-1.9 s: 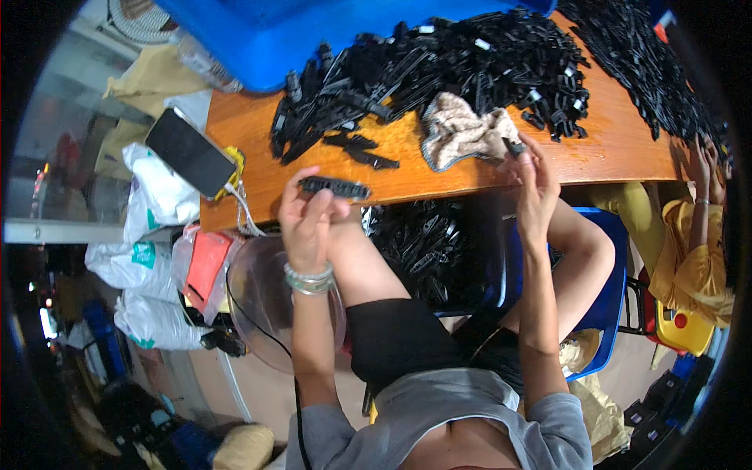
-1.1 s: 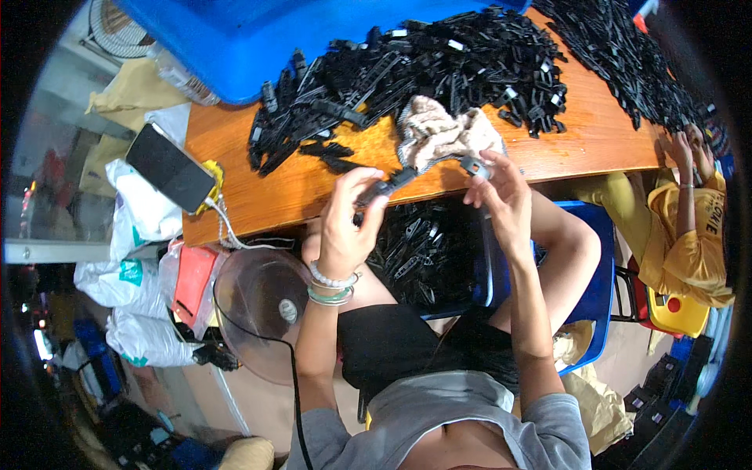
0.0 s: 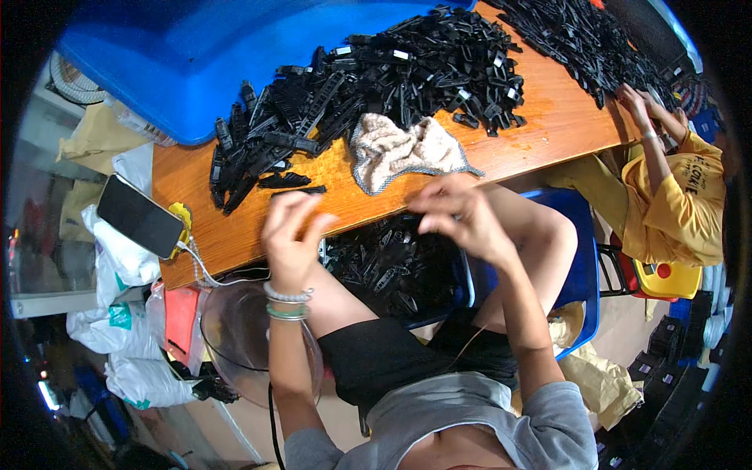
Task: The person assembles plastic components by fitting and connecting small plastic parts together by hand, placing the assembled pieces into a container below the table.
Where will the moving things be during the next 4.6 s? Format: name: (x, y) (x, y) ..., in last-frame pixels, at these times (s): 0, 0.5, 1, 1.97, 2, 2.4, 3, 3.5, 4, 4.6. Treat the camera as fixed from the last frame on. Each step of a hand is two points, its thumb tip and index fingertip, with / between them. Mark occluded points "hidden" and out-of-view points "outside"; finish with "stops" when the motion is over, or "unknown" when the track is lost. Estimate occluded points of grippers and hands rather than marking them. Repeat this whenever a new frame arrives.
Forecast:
long black plastic piece: (302, 192) (325, 203) (335, 208) (351, 212) (352, 213) hidden hidden hidden hidden hidden
small black plastic clip: (465, 121) (476, 125) (417, 187) (370, 207) (371, 209) hidden hidden hidden hidden hidden
long black plastic piece: (284, 181) (284, 181) (284, 181) (284, 181) (284, 181) (287, 177) (315, 198) (251, 330) (259, 253) (356, 203)
small black plastic clip: hidden hidden hidden hidden hidden hidden (529, 119) (549, 122) (502, 134) (380, 195)
left hand: (333, 220)/(315, 197) (316, 212)/(313, 196) (328, 211)/(324, 197) (353, 215)/(351, 203) (354, 216)/(351, 203) (282, 191)/(283, 171) (312, 194)/(307, 191) (243, 328)/(241, 325) (272, 248)/(259, 246) (351, 204)/(345, 185)
right hand: (421, 227)/(417, 208) (476, 132)/(483, 122) (425, 188)/(411, 173) (382, 211)/(375, 195) (381, 212)/(373, 196) (491, 163)/(488, 157) (529, 122)/(529, 111) (545, 123)/(550, 114) (502, 144)/(503, 125) (384, 208)/(384, 187)

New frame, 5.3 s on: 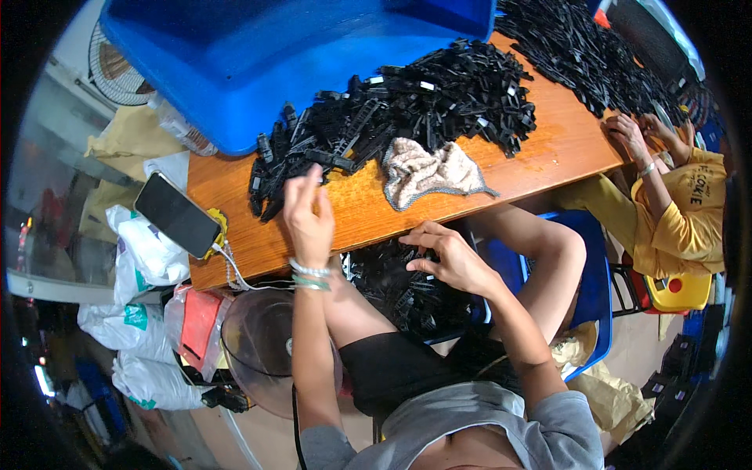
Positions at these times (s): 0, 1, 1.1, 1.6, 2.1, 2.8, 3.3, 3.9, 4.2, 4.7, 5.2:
long black plastic piece: hidden (286, 350) (286, 356) (381, 221) (388, 219) hidden hidden hidden hidden hidden hidden
small black plastic clip: hidden (495, 146) (480, 152) (449, 180) (411, 214) hidden hidden hidden hidden hidden hidden
long black plastic piece: hidden hidden hidden hidden hidden (353, 159) (335, 201) (293, 354) (317, 234) (369, 223) (373, 225)
small black plastic clip: hidden hidden hidden hidden (508, 169) (511, 167) (513, 166) (477, 177) (424, 198) (403, 218) (392, 221)
left hand: (322, 189)/(319, 168) (279, 357)/(276, 349) (287, 364)/(283, 360) (368, 229)/(366, 216) (376, 227)/(374, 213) (358, 171)/(342, 153) (332, 215)/(324, 200) (291, 361)/(289, 352) (327, 259)/(323, 245) (359, 232)/(348, 212) (360, 231)/(354, 219)
right hand: (410, 259)/(405, 243) (488, 144)/(495, 133) (466, 147)/(477, 142) (489, 157)/(491, 154) (422, 220)/(414, 205) (488, 170)/(494, 166) (514, 171)/(520, 155) (481, 181)/(483, 166) (433, 205)/(433, 189) (410, 229)/(410, 211) (403, 235)/(401, 219)

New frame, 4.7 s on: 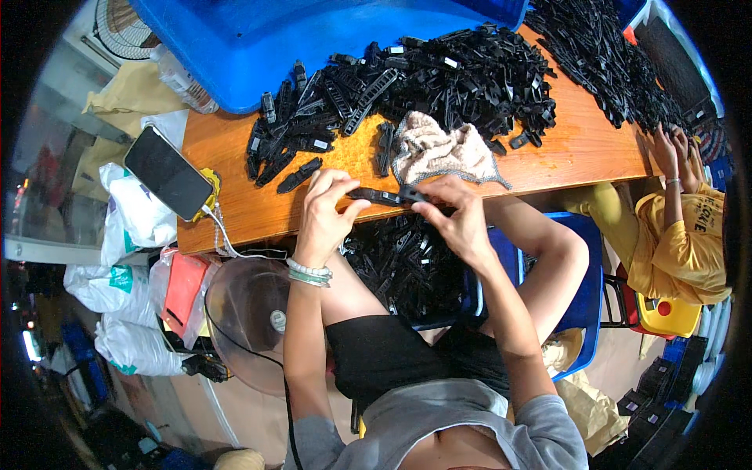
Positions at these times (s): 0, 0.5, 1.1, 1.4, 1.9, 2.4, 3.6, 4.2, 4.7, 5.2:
long black plastic piece: (383, 149) (383, 149) (381, 139) (379, 169) (268, 326) (341, 198) (367, 186) hidden hidden hidden
small black plastic clip: hidden hidden hidden (498, 149) (493, 141) (427, 184) (385, 190) hidden hidden hidden
long black plastic piece: (298, 175) (298, 175) (298, 175) (298, 175) (298, 175) (298, 175) (298, 175) (314, 188) (262, 314) (354, 198)
small black plastic clip: hidden hidden hidden hidden hidden hidden hidden hidden (516, 135) (417, 184)
left hand: (363, 204)/(355, 182) (365, 203)/(360, 191) (383, 156)/(369, 158) (363, 173)/(369, 179) (275, 324)/(269, 323) (355, 194)/(342, 176) (362, 196)/(364, 181) (308, 196)/(297, 189) (268, 318)/(260, 310) (349, 204)/(342, 192)
right hand: (418, 208)/(419, 190) (409, 214)/(409, 197) (496, 166)/(497, 158) (498, 155)/(504, 144) (499, 150)/(494, 131) (418, 192)/(423, 169) (390, 200)/(392, 183) (498, 176)/(499, 165) (511, 141)/(515, 133) (420, 194)/(422, 181)

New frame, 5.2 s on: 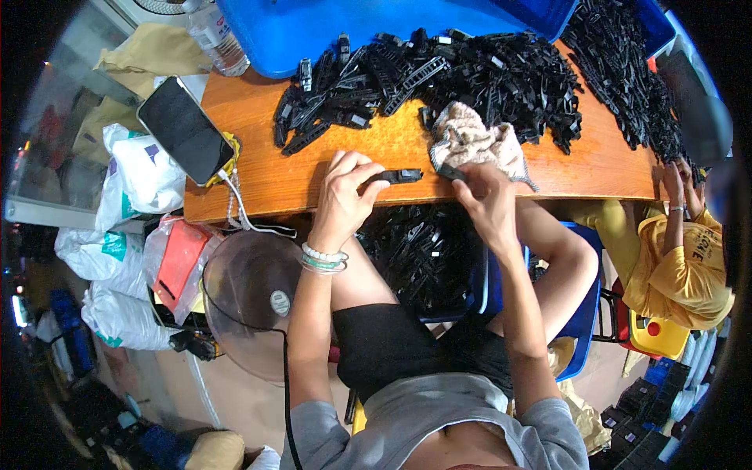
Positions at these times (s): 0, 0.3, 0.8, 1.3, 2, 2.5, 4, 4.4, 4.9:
long black plastic piece: (395, 176) (397, 178) (416, 231) hidden hidden hidden hidden hidden hidden
small black plastic clip: (451, 173) (425, 176) (433, 225) hidden hidden hidden hidden hidden hidden
long black plastic piece: hidden hidden hidden hidden (404, 137) (235, 303) (427, 183) (431, 186) hidden
small black plastic clip: hidden hidden hidden hidden (441, 136) (441, 113) (454, 185) (444, 187) hidden
left hand: (382, 183)/(377, 170) (389, 185)/(385, 172) (357, 130)/(345, 110) (365, 108)/(351, 79) (398, 146)/(390, 127) (268, 315)/(258, 309) (423, 189)/(420, 174) (428, 196)/(426, 178) (349, 185)/(341, 173)
right hand: (453, 183)/(456, 171) (436, 183)/(433, 169) (435, 226)/(430, 208) (427, 127)/(430, 116) (431, 129)/(432, 123) (443, 118)/(443, 116) (458, 195)/(459, 177) (447, 197)/(447, 178) (512, 118)/(515, 110)

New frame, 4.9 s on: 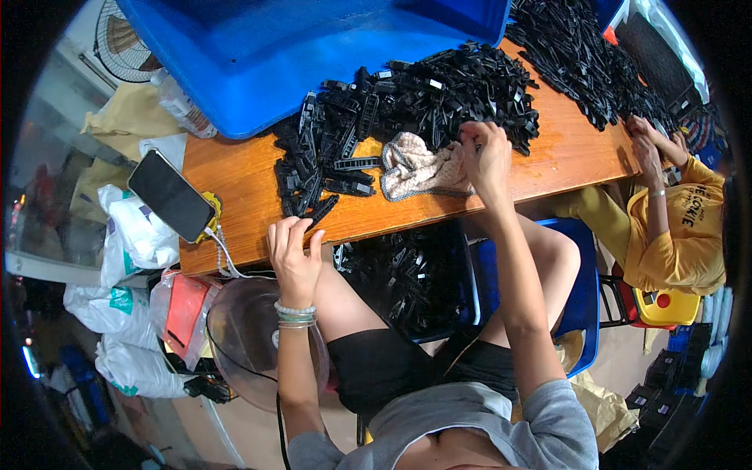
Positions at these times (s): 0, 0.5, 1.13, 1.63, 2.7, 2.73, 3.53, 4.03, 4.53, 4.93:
long black plastic piece: (318, 213) (326, 216) (368, 221) (388, 200) hidden hidden hidden hidden hidden hidden
small black plastic clip: hidden (472, 124) (431, 196) (433, 198) hidden hidden hidden hidden hidden hidden
long black plastic piece: (349, 188) (349, 188) (349, 188) hidden (348, 187) (350, 188) (394, 215) (396, 215) (395, 241) hidden
small black plastic clip: hidden hidden hidden hidden hidden hidden (424, 214) (416, 212) (414, 238) hidden
long black plastic piece: (349, 176) (349, 176) (349, 176) (349, 176) (349, 176) (349, 176) (349, 176) (349, 176) (349, 176) (376, 197)
left hand: (316, 230)/(306, 221) (318, 224)/(310, 221) (359, 225)/(363, 208) (385, 198)/(379, 188) (364, 199)/(351, 184) (361, 195)/(348, 182) (387, 222)/(381, 207) (388, 224)/(382, 209) (390, 219)/(386, 202) (373, 201)/(373, 193)
right hand: (460, 135)/(462, 125) (465, 125)/(465, 119) (432, 201)/(425, 186) (436, 208)/(441, 191) (451, 207)/(447, 192) (464, 184)/(463, 174) (424, 211)/(417, 203) (422, 218)/(416, 201) (422, 242)/(417, 223) (483, 153)/(482, 145)

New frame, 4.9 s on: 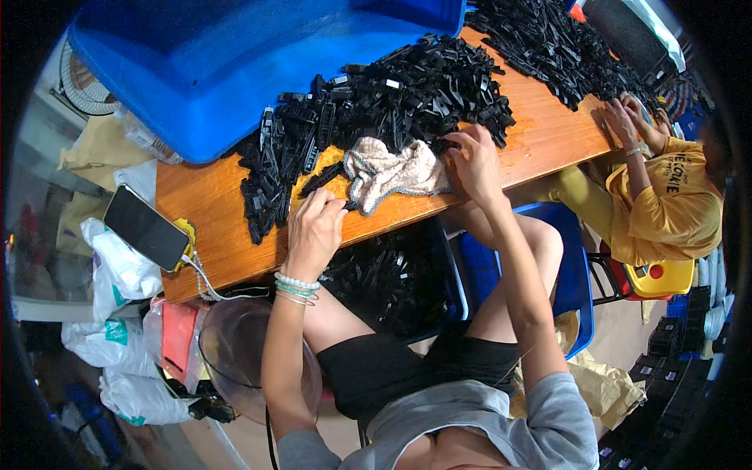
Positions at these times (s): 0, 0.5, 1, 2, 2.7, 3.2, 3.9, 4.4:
long black plastic piece: (344, 206) (333, 219) (341, 223) hidden hidden hidden hidden hidden
small black plastic clip: (450, 143) (429, 185) (365, 216) hidden hidden hidden hidden hidden
long black plastic piece: (322, 179) (322, 179) (322, 179) (339, 202) (253, 370) (322, 244) (348, 227) (383, 265)
small black plastic clip: hidden (452, 144) (452, 144) (466, 149) (364, 190) (390, 201) (377, 218) (404, 257)
left hand: (341, 211)/(340, 202) (343, 235)/(343, 223) (327, 233)/(322, 220) (325, 214)/(320, 209) (249, 367)/(249, 365) (326, 245)/(318, 237) (351, 234)/(343, 198) (320, 222)/(301, 205)
right hand: (451, 147)/(449, 139) (437, 181)/(429, 176) (370, 224)/(365, 208) (465, 147)/(469, 143) (370, 198)/(370, 179) (397, 206)/(396, 186) (388, 226)/(378, 210) (402, 271)/(394, 256)

